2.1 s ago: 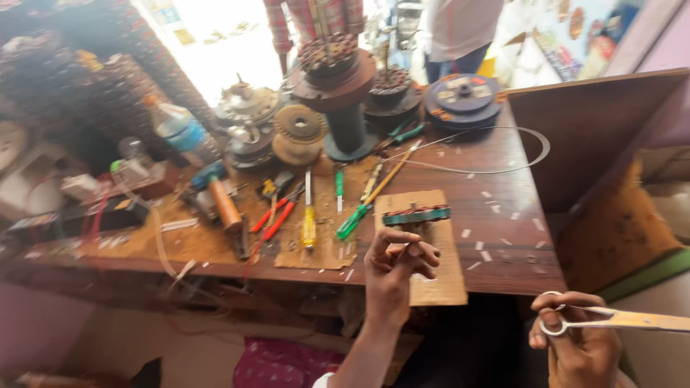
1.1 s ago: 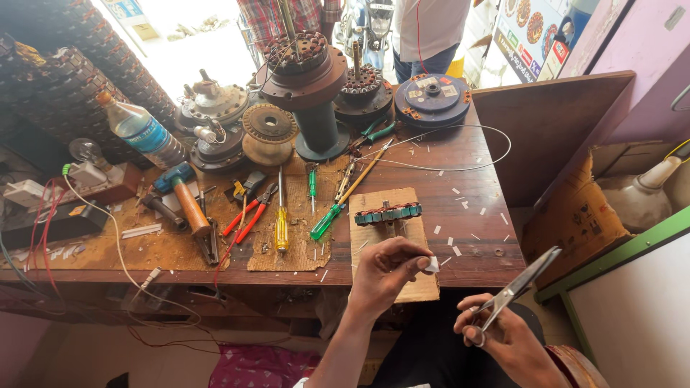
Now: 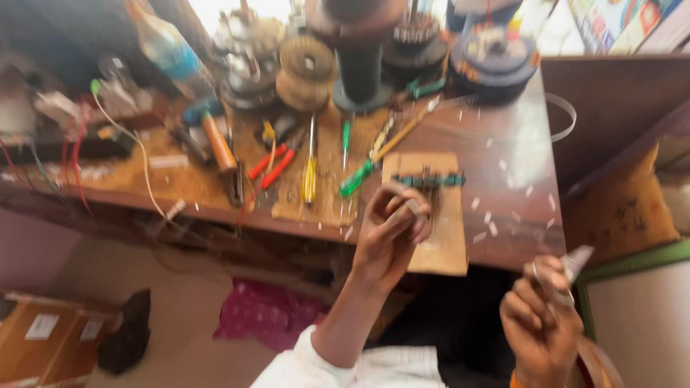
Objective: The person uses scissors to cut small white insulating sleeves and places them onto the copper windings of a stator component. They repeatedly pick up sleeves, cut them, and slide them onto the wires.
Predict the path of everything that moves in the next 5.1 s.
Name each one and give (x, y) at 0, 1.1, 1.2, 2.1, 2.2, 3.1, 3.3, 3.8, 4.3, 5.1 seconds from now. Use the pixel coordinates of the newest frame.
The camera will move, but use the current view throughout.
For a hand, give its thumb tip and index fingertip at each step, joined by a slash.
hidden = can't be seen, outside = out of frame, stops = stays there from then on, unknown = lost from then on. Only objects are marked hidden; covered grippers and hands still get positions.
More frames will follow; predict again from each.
metal scissors: (565, 275) (466, 292) (467, 292) (466, 290) (467, 289) (463, 287) (490, 280) (467, 289) (555, 272) (477, 292)
small white insulating sleeve: (414, 207) (466, 246) (466, 247) (460, 248) (460, 247) (451, 241) (460, 227) (460, 255) (471, 229) (468, 240)
left hand: (407, 211)/(408, 200) (466, 238)/(467, 234) (466, 239)/(466, 235) (462, 237)/(461, 235) (460, 236)/(460, 235) (451, 228)/(450, 229) (453, 221)/(456, 218) (461, 245)/(460, 246) (459, 226)/(460, 222) (461, 241)/(463, 231)
right hand: (560, 293)/(554, 279) (445, 368)/(435, 321) (447, 370)/(436, 322) (452, 371)/(438, 322) (452, 371)/(438, 323) (451, 353)/(450, 337) (472, 351)/(454, 318) (452, 369)/(441, 316) (490, 333)/(484, 299) (455, 371)/(451, 309)

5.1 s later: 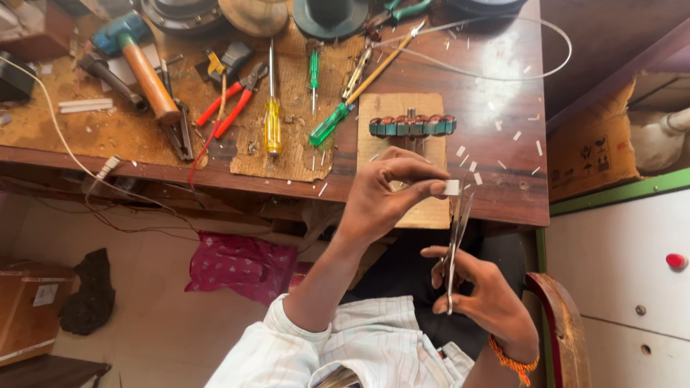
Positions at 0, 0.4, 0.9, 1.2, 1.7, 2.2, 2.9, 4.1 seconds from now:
metal scissors: (455, 239) (444, 239) (434, 240) (433, 238) (516, 176) (501, 153) stops
small white insulating sleeve: (451, 188) (441, 191) (429, 188) (424, 187) (448, 181) (461, 191) (474, 211) (471, 185)
left hand: (443, 189)/(445, 177) (438, 186)/(438, 184) (426, 184)/(425, 184) (423, 183)/(422, 181) (438, 178)/(437, 174) (454, 191)/(455, 182) (470, 210)/(473, 202) (457, 193)/(466, 179)
right hand: (430, 313)/(426, 255) (427, 304)/(420, 266) (423, 304)/(415, 272) (427, 301)/(423, 279) (517, 221)/(534, 184) (467, 198)/(471, 178) (478, 211)/(484, 210) (477, 185)/(481, 179)

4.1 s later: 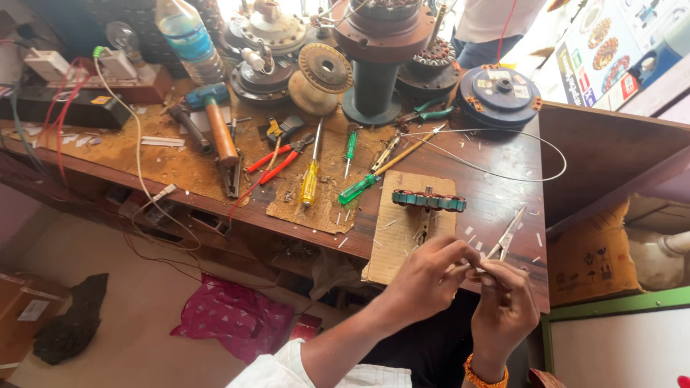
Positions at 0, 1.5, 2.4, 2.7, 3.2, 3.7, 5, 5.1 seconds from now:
small white insulating sleeve: (479, 266) (471, 298) (455, 276) (445, 274) (435, 303) hidden outside outside
left hand: (466, 271)/(474, 259) (469, 294)/(470, 293) (449, 278)/(449, 270) (443, 274)/(440, 264) (430, 312)/(437, 293) (429, 301)/(433, 294) (486, 381)/(488, 382) (482, 378)/(483, 378)
right hand: (484, 268)/(488, 263) (472, 299)/(480, 295) (455, 276)/(460, 271) (443, 279)/(445, 271) (443, 301)/(438, 297) (442, 299)/(437, 296) outside outside

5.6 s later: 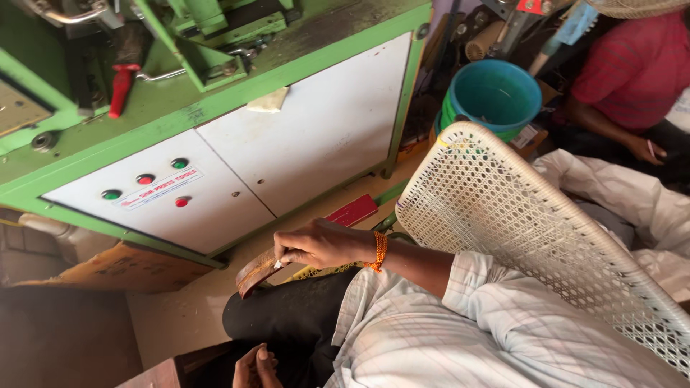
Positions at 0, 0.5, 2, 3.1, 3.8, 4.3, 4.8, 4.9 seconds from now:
small white insulating sleeve: (278, 265) (275, 277) (271, 296) (230, 260) (222, 265) (160, 363) outside outside
left hand: (259, 345)/(260, 346) (253, 350)/(254, 357) (264, 371)/(264, 368) outside outside outside outside outside
right hand: (284, 263)/(286, 254) (279, 278)/(283, 268) (275, 297)/(272, 290) (229, 258)/(230, 259) (222, 263)/(225, 263) (164, 362)/(155, 362) outside outside

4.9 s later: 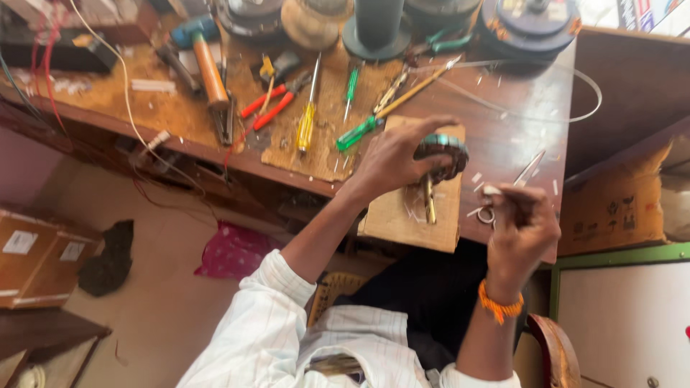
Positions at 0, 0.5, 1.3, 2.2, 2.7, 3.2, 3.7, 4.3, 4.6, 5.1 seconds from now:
small white insulating sleeve: (492, 191) (442, 178) (440, 178) (460, 155) (450, 163) (452, 161) (443, 161) (443, 165) (445, 165) (452, 171)
teal stator with copper windings and shaft: (438, 153) (435, 157) (432, 160) (435, 163) (436, 163) (438, 164) (432, 163) (434, 164) (435, 164) (446, 166)
left hand: (447, 165)/(454, 117) (438, 171)/(453, 118) (435, 175)/(442, 139) (440, 169)/(449, 143) (442, 170)/(454, 144) (444, 171)/(451, 146) (438, 173)/(453, 142) (439, 173)/(446, 155) (444, 175)/(447, 154) (455, 180)/(456, 157)
right hand: (496, 190)/(503, 187) (446, 177)/(452, 177) (441, 179)/(446, 180) (467, 158)/(472, 158) (460, 165)/(459, 160) (457, 167)/(462, 157) (449, 168)/(451, 158) (453, 166)/(455, 161) (453, 169)/(453, 165) (461, 181)/(459, 171)

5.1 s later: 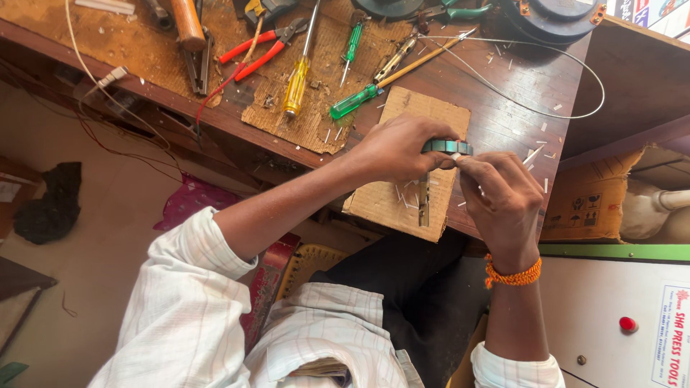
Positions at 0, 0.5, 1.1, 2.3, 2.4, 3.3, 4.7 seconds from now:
small white insulating sleeve: (455, 156) (462, 152) (465, 152) (473, 148) hidden hidden hidden
teal stator with copper windings and shaft: (445, 149) (453, 146) (456, 145) (470, 143) (469, 139) (462, 143) (416, 185)
left hand: (454, 165)/(458, 140) (454, 160)/(460, 143) (459, 161)/(459, 145) (468, 160)/(457, 143) (467, 155)/(457, 139) (460, 152)/(455, 136) (423, 200)/(414, 172)
right hand: (461, 167)/(463, 158) (472, 158)/(472, 152) (473, 160)/(472, 152) (476, 153)/(473, 145) (478, 149)/(474, 141) (475, 151)/(473, 139) (428, 193)/(436, 171)

